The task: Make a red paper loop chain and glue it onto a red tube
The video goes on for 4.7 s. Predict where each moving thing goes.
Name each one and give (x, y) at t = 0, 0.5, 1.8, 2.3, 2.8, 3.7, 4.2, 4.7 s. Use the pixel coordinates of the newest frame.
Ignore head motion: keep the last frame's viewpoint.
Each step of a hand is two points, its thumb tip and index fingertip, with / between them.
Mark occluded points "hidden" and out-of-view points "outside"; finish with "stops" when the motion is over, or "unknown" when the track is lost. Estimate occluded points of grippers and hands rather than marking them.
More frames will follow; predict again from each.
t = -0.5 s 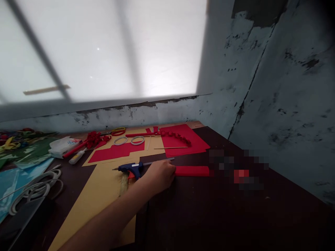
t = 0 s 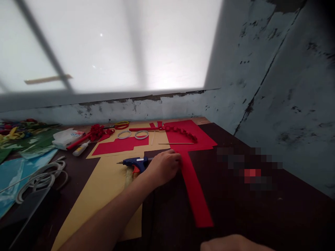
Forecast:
red paper strip: (193, 183) (176, 184) (189, 176) (189, 176) (189, 175) (188, 174) (186, 172) (182, 173)
left hand: (175, 165)/(180, 167) (184, 164)/(182, 161) (169, 173)/(181, 174) (175, 177)/(189, 172) (177, 178)/(189, 173) (187, 185)/(185, 178) (178, 175)/(175, 178) (178, 177)/(173, 177)

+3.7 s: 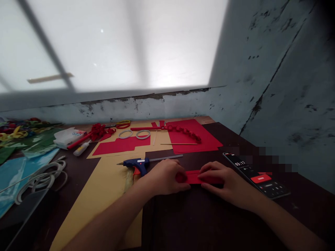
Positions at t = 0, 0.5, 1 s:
red paper strip: (193, 177) (191, 175) (186, 176)
left hand: (192, 189)/(189, 181) (182, 178)/(178, 180) (182, 180)/(176, 179)
right hand: (203, 184)/(198, 181) (203, 176)/(201, 181) (195, 175)/(198, 181)

